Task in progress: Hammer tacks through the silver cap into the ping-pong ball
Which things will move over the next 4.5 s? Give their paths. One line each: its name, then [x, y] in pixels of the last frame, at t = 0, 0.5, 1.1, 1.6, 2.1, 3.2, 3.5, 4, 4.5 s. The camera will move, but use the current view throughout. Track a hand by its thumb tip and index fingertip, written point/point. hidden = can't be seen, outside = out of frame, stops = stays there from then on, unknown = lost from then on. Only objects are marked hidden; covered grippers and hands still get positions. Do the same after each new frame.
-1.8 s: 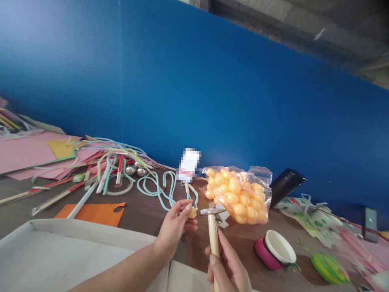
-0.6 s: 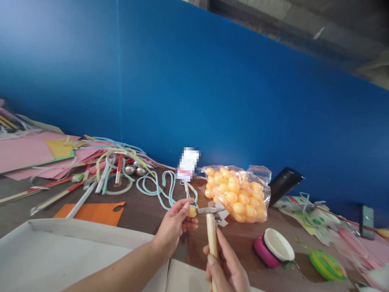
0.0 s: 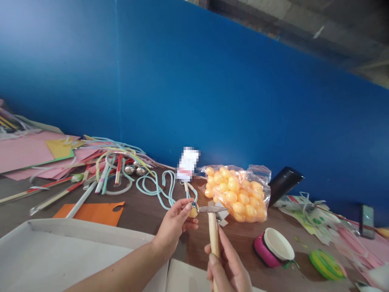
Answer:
small wooden-handled hammer: [213, 234] [212, 234] [202, 241] [207, 263] stops
ping-pong ball with silver cap: [193, 209] [193, 210] [192, 209] [207, 229] [212, 239] [230, 236] [232, 236] [234, 235] [235, 236]
left hand: [192, 204]/[194, 201] [192, 203]/[193, 201] [190, 203]/[192, 199] [206, 221]/[209, 218] [213, 231]/[214, 231] [220, 218]/[218, 216] [218, 223]/[217, 214] [224, 221]/[221, 216] [222, 220]/[219, 216]
right hand: [211, 248]/[219, 227] [212, 249]/[218, 228] [201, 250]/[204, 232] [217, 244]/[216, 226] [215, 241]/[210, 227] [235, 238]/[227, 227] [237, 238]/[228, 228] [238, 238]/[231, 226] [240, 239]/[232, 228]

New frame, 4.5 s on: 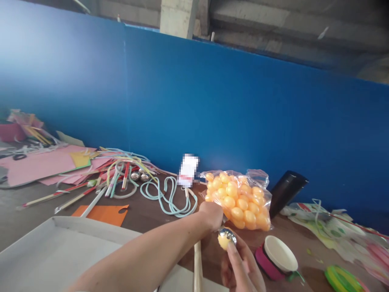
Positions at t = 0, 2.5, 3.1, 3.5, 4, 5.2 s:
ping-pong ball with silver cap: [227, 238] [217, 238] [215, 237] [213, 235] [212, 236] [213, 238]
left hand: [219, 225]/[218, 221] [205, 230]/[205, 232] [206, 231]/[207, 237] [208, 232]/[208, 238] [208, 232]/[206, 235] [209, 232]/[208, 232]
right hand: [229, 241]/[225, 232] [217, 238]/[216, 232] [216, 240]/[216, 231] [216, 236]/[213, 231] [214, 237]/[213, 233] [211, 242]/[217, 229]

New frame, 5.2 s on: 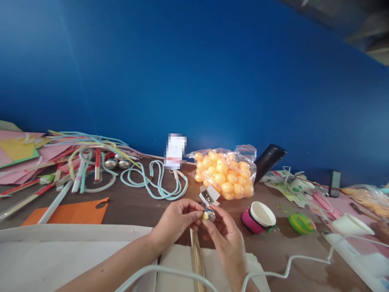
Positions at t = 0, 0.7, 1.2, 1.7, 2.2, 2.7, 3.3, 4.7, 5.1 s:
left hand: [205, 211]/[203, 211] [201, 213]/[200, 213] [201, 215]/[200, 215] [201, 215]/[198, 216] [203, 219]/[198, 220] [203, 218]/[200, 219] [206, 220]/[200, 220] [205, 219]/[201, 220] [204, 219]/[198, 218]
right hand: [207, 219]/[211, 206] [206, 223]/[208, 206] [206, 225]/[208, 207] [207, 225]/[209, 207] [208, 225]/[210, 207] [211, 225]/[212, 206] [211, 226]/[215, 207] stops

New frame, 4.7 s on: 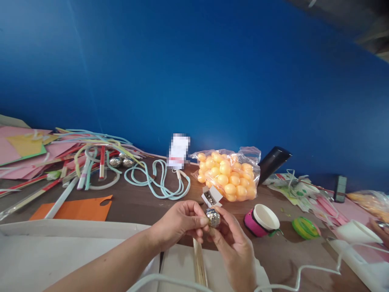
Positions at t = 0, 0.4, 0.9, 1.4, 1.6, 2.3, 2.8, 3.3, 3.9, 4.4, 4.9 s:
small wooden-handled hammer: [198, 251] [198, 251] [198, 251] [198, 251] [198, 251] [198, 251] [198, 251] [196, 235] [217, 214] [210, 215] [207, 215]
ping-pong ball with silver cap: [213, 219] [212, 219] [210, 219] [209, 217] [209, 218] [209, 216] [207, 215] [193, 198] [190, 196] [188, 195] [186, 195]
left hand: [208, 220]/[204, 221] [208, 220]/[202, 219] [207, 219]/[200, 218] [205, 215]/[199, 216] [206, 218]/[199, 218] [206, 216]/[208, 209] [208, 224]/[210, 205] [197, 200]/[191, 194] [195, 197]/[190, 188] stops
right hand: [214, 230]/[217, 211] [213, 230]/[215, 210] [210, 228]/[211, 210] [211, 225]/[212, 208] [210, 225]/[212, 208] [212, 223]/[214, 206] [208, 225]/[212, 204] [201, 246]/[197, 218] [215, 226]/[221, 208] [211, 231]/[213, 208] [210, 231]/[212, 208]

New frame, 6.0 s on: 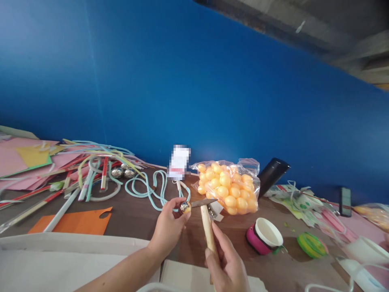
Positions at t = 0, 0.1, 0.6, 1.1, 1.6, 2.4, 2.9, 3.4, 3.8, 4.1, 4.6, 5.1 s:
small wooden-handled hammer: [208, 229] [209, 230] [209, 230] [199, 237] [192, 251] [204, 274] stops
ping-pong ball with silver cap: [185, 208] [187, 208] [185, 208] [185, 205] [190, 209] [209, 235] [210, 237] [210, 239] stops
left hand: [191, 210]/[187, 201] [191, 211]/[187, 201] [191, 210]/[186, 201] [190, 208]/[184, 196] [195, 213]/[191, 201] [211, 245]/[213, 227] [212, 248]/[214, 229] [210, 249]/[214, 229] [213, 248]/[217, 230] [211, 247]/[216, 229] [202, 245]/[215, 229] [202, 230]/[211, 224]
right hand: [211, 247]/[211, 222] [211, 246]/[211, 223] [211, 247]/[212, 223] [203, 255]/[200, 228] [201, 250]/[197, 239] [213, 237]/[209, 225] [213, 236]/[210, 224] [217, 235]/[211, 224] [216, 234]/[210, 227] [217, 234]/[209, 226] [219, 233]/[212, 227] [220, 233]/[212, 227]

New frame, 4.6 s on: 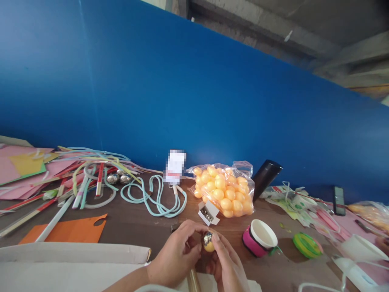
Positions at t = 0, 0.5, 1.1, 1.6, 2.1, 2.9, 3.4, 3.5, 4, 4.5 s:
ping-pong ball with silver cap: [208, 241] [208, 242] [210, 239] [219, 235] [221, 236] [209, 239] [205, 240] stops
left hand: [197, 248]/[209, 232] [197, 233]/[205, 227] [203, 222]/[200, 228] [211, 210]/[209, 210] [212, 221]/[210, 217] [202, 234]/[196, 238] stops
right hand: [213, 235]/[206, 230] [214, 235]/[207, 230] [216, 233]/[210, 229] [225, 230]/[218, 228] [224, 231]/[219, 226] [214, 235]/[208, 232] [211, 236]/[206, 225] [214, 235]/[206, 224] [212, 237]/[208, 231] [212, 240]/[207, 227]

